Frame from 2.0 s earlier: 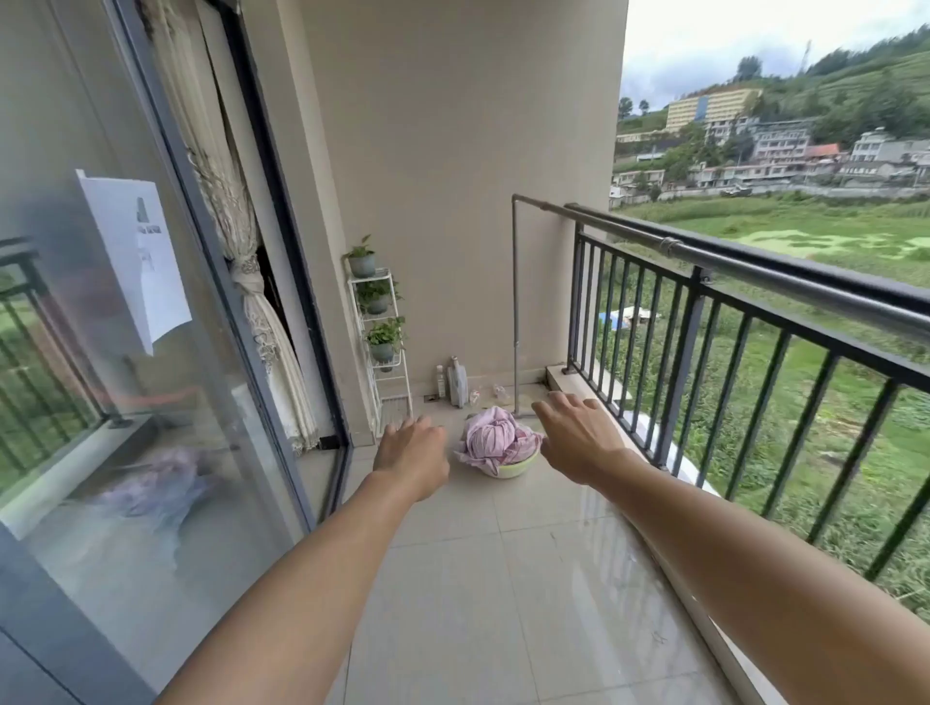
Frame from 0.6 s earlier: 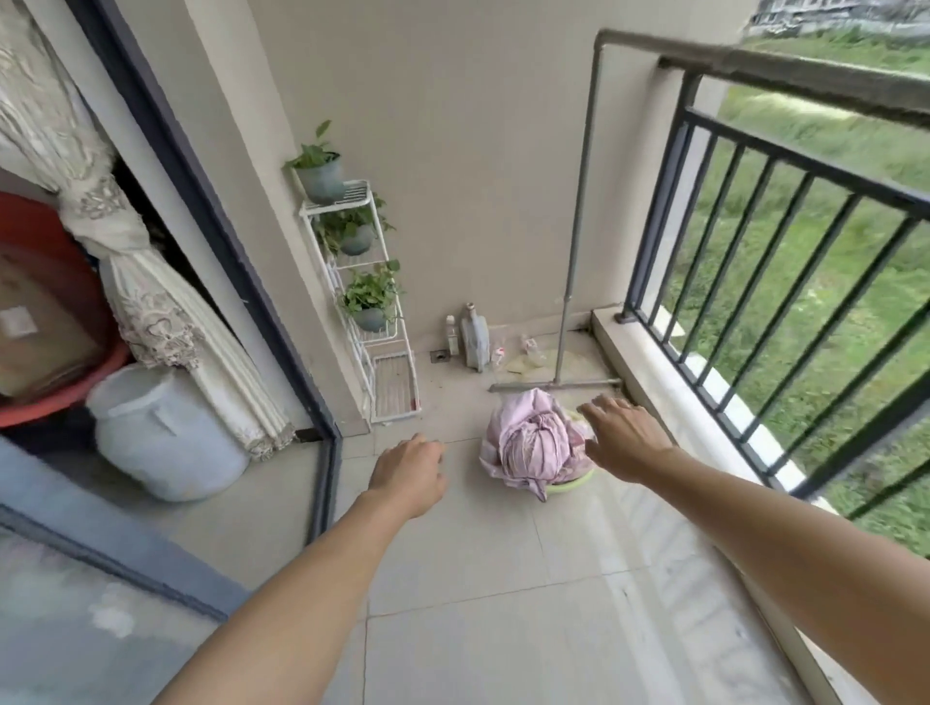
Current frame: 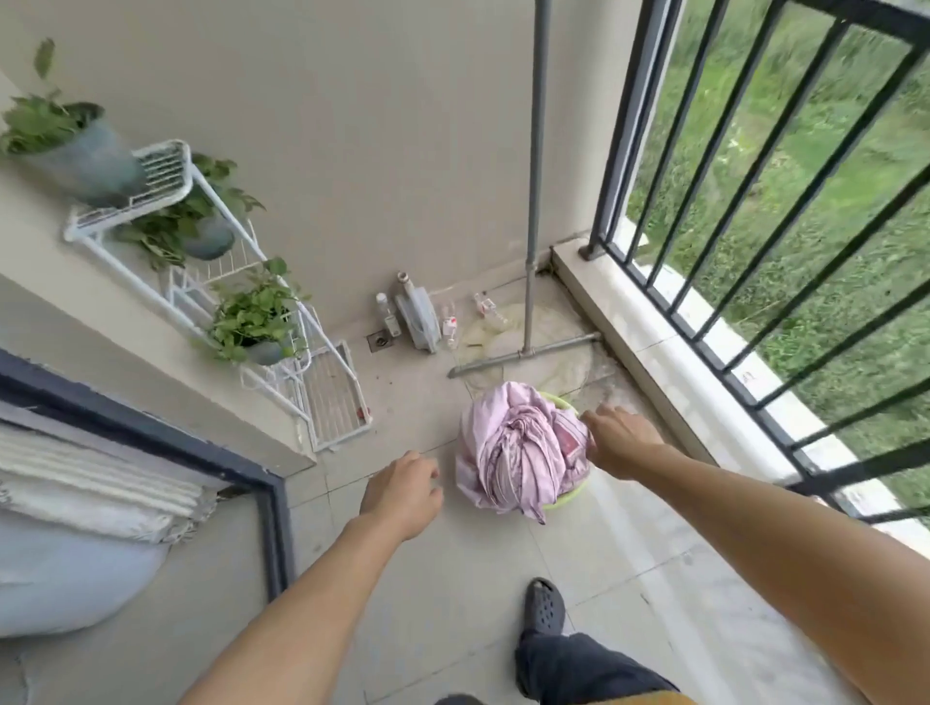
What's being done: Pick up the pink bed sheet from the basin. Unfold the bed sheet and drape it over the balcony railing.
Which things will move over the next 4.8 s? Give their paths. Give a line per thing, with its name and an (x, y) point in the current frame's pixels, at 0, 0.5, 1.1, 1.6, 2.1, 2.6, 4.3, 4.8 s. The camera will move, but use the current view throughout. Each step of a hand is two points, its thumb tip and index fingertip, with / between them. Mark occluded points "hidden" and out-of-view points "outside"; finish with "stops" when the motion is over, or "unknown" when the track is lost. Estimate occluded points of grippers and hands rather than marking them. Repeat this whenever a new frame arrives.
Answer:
pink patterned bed sheet: (520, 449) (520, 449) (522, 446) (527, 476) (533, 440) (530, 389) (815, 96) (741, 82)
left hand: (436, 480)/(438, 471) (450, 384)/(449, 387) (485, 380)/(484, 375) (503, 410)/(506, 413) (514, 376)/(503, 378) (512, 294)/(490, 294) outside outside
right hand: (581, 437)/(584, 425) (554, 390)/(559, 383) (534, 426)/(545, 423) (531, 443)/(547, 435) (552, 419)/(550, 427) (545, 355)/(547, 370) outside outside

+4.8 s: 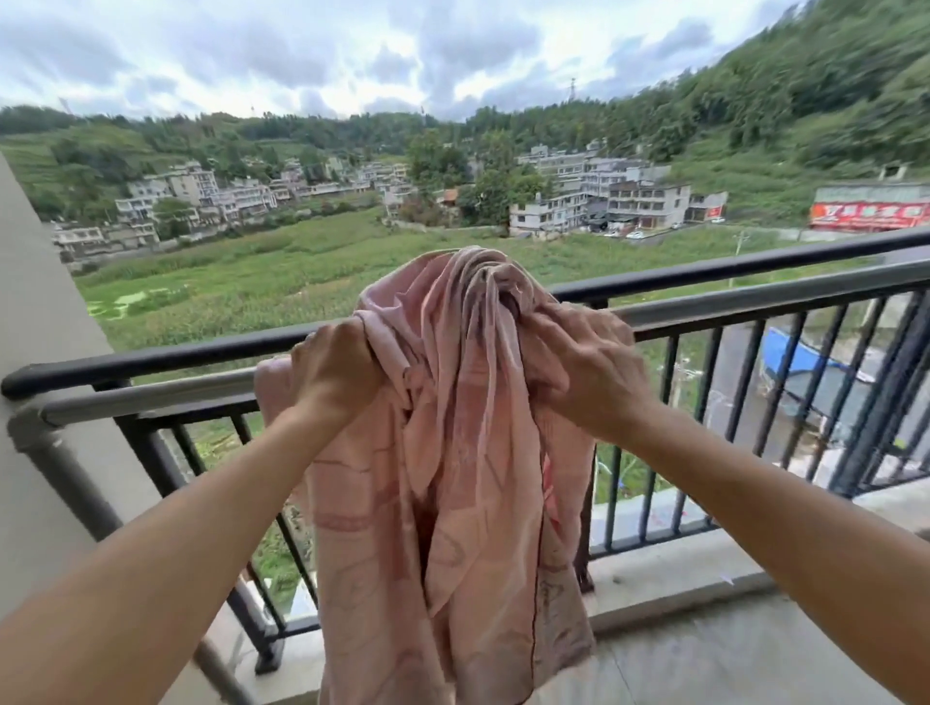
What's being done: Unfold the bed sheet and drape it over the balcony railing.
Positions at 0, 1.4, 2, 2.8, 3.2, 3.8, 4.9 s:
pink patterned bed sheet: (443, 472) (406, 465) (389, 505) (463, 447) (443, 464) (438, 468) (386, 495)
left hand: (384, 339)/(373, 349) (403, 377)/(376, 356) (384, 377)/(363, 355) (319, 316)/(319, 317) (381, 313)/(359, 341) (424, 366)/(433, 346) (208, 405)/(142, 374)
right hand: (522, 386)/(531, 322) (439, 311)/(445, 308) (494, 458)/(512, 455) (510, 209)/(519, 210) (550, 273)/(559, 257) (681, 244)/(665, 265) (489, 279)/(492, 261)

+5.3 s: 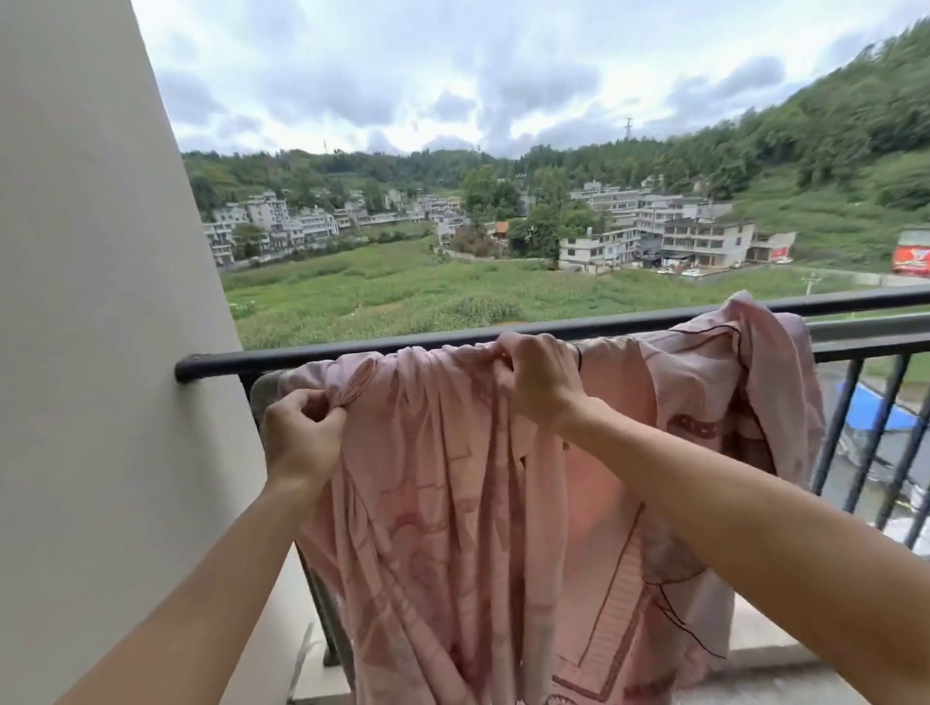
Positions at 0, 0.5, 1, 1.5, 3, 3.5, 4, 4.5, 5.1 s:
pink patterned bed sheet: (523, 516) (653, 467) (710, 427) (701, 386) (862, 420) (823, 430) (607, 461) (531, 537) (550, 531)
left hand: (338, 405)/(343, 405) (500, 403)/(441, 398) (595, 373)/(611, 382) (597, 105)/(616, 109) (714, 289)/(673, 286) (663, 221)/(699, 212) (301, 181)/(290, 185) (340, 357)/(340, 358) (603, 403)/(597, 361)
right hand: (491, 353)/(492, 352) (733, 265)/(729, 265) (736, 243)/(728, 238) (695, 270)/(696, 268) (863, 235)/(858, 246) (845, 218)/(833, 238) (770, 263)/(795, 288) (523, 348)/(542, 370) (869, 423)/(903, 417)

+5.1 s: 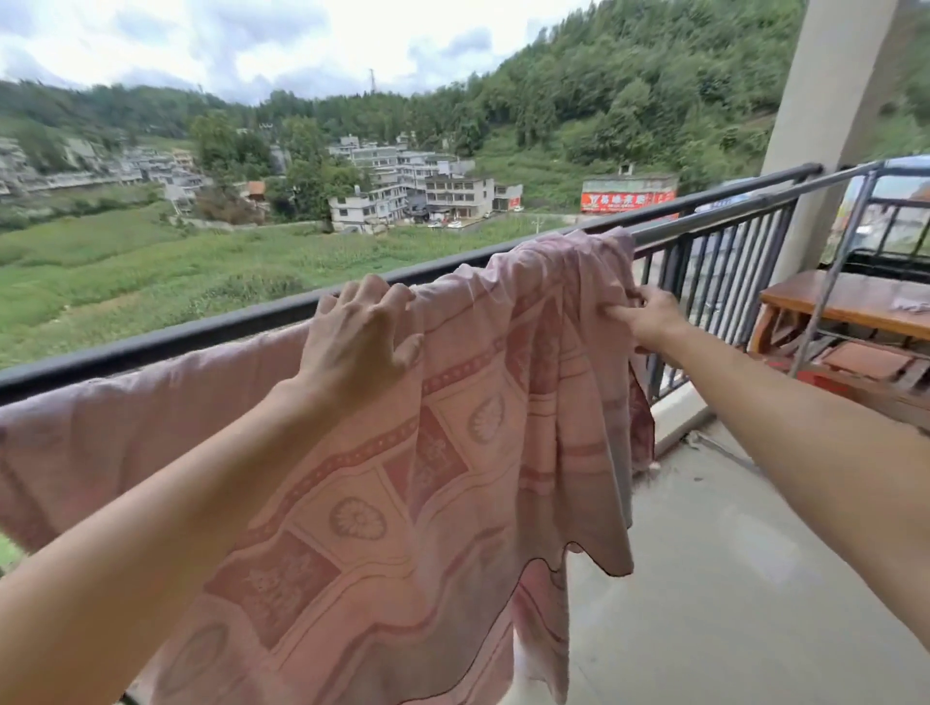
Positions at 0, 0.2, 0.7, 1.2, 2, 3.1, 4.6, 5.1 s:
pink patterned bed sheet: (400, 472) (441, 463) (550, 397) (472, 402) (496, 379) (518, 400) (473, 420) (481, 423)
left hand: (423, 335)/(409, 298) (509, 341)/(491, 310) (571, 268)/(585, 280) (212, 200)/(216, 191) (363, 442)/(378, 429) (426, 515)/(424, 530) (149, 240)/(66, 256) (141, 465)/(161, 472)
right hand: (599, 308)/(614, 301) (618, 279)/(620, 296) (637, 119)/(618, 120) (476, 291)/(450, 190) (425, 145)/(408, 148) (459, 180)/(453, 182) (327, 280)/(309, 255) (369, 299)/(369, 302)

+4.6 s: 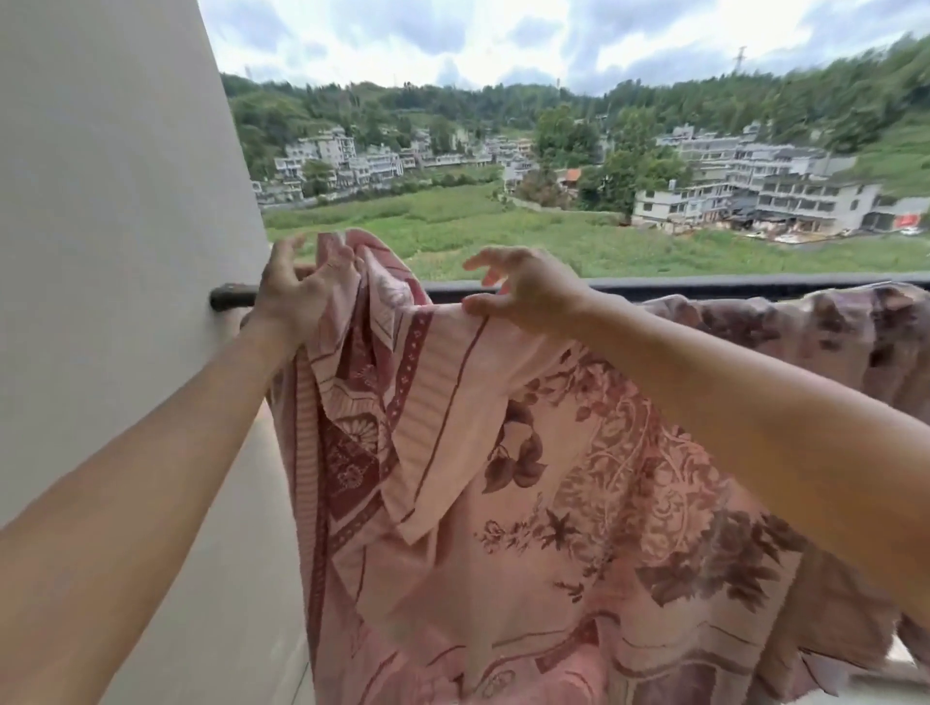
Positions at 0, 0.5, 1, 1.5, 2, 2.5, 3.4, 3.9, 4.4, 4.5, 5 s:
pink patterned bed sheet: (559, 480) (565, 487) (571, 455) (609, 521) (630, 450) (626, 484) (656, 502) (661, 502) (638, 516) (636, 516) (664, 512)
left hand: (353, 247)/(322, 246) (311, 390)/(320, 399) (285, 264)/(288, 271) (285, 386)/(351, 385) (343, 312)/(378, 308) (309, 358)/(335, 351) (389, 373)/(358, 350) (324, 256)/(328, 237) (267, 511)/(270, 500) (281, 544)/(275, 529) (343, 364)/(335, 385)
right hand: (463, 301)/(467, 274) (497, 326)/(500, 328) (681, 210)/(687, 216) (546, 325)/(538, 317) (662, 193)/(662, 192) (580, 310)/(575, 305) (602, 278)/(599, 274) (591, 339)/(595, 289) (578, 327)/(577, 280) (587, 330)/(579, 292) (654, 281)/(648, 277)

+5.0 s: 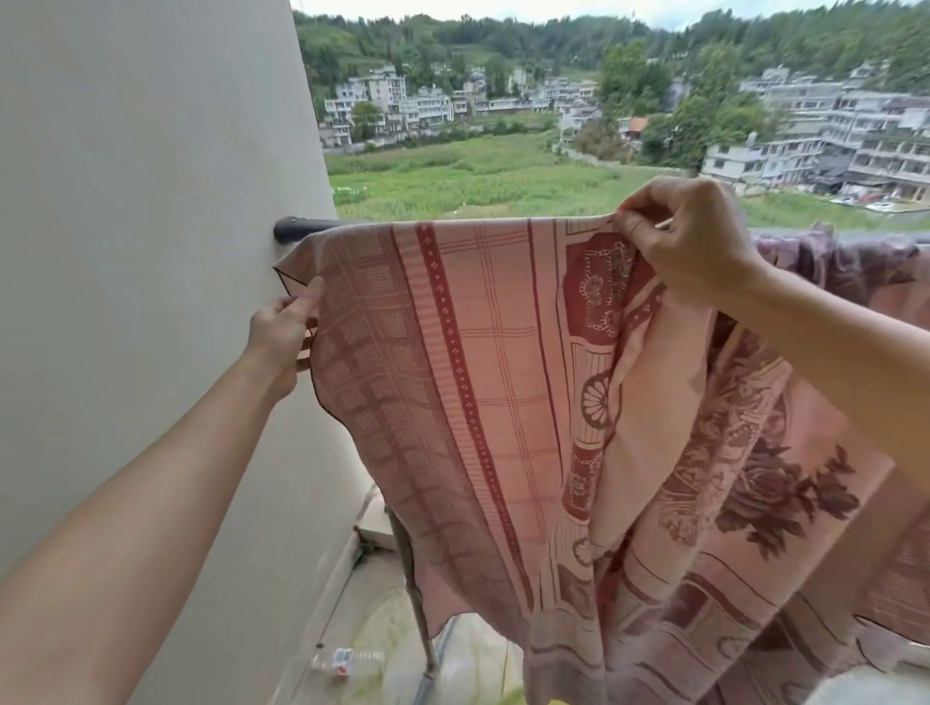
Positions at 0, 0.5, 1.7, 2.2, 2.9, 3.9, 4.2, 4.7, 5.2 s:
pink patterned bed sheet: (610, 436) (589, 431) (834, 435) (875, 448) (808, 424) (900, 479) outside outside outside
left hand: (328, 283)/(324, 304) (258, 289)/(254, 277) (677, 169)/(618, 173) (681, 163)/(601, 182) (673, 164)/(616, 168) outside outside/(900, 233) (928, 218)/(832, 238) (902, 238)/(825, 262)
right hand: (622, 211)/(620, 208) (564, 240)/(570, 231) outside outside outside outside outside outside outside

